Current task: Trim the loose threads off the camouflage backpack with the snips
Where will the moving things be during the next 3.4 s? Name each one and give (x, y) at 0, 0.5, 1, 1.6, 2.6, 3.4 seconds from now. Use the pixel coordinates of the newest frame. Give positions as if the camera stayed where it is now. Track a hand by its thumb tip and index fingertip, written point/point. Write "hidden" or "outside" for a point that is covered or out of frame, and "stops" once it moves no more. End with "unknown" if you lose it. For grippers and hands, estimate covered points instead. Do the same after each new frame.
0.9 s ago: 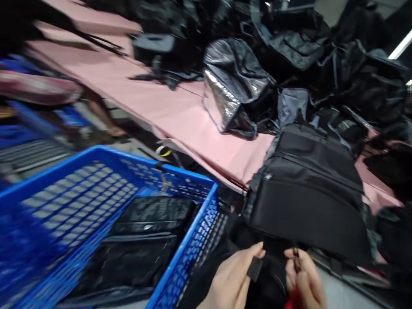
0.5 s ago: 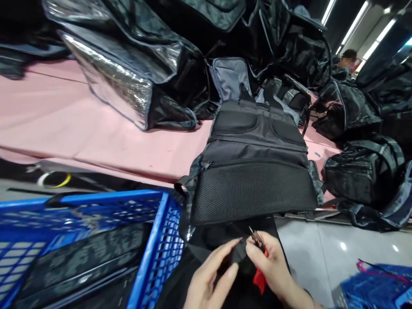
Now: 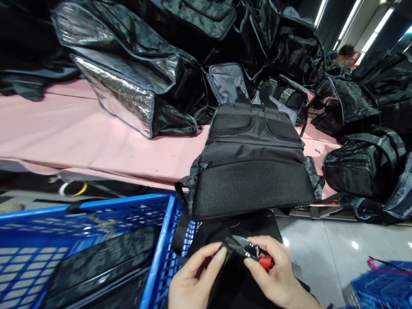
red-handled thread snips: (252, 251) (251, 246) (250, 241) (254, 239) (256, 234) (253, 241)
black webbing backpack strap: (228, 249) (232, 247) (231, 239) (232, 233) (240, 240) (236, 241)
left hand: (222, 257)/(220, 248) (229, 252)/(227, 246) (226, 246)/(223, 239) (228, 238)/(226, 233) (235, 243)/(234, 241) (231, 241)/(229, 240)
right hand: (248, 263)/(248, 244) (249, 254)/(247, 239) (247, 251)/(247, 234) (252, 246)/(251, 233) (244, 231)/(246, 231) (254, 247)/(252, 236)

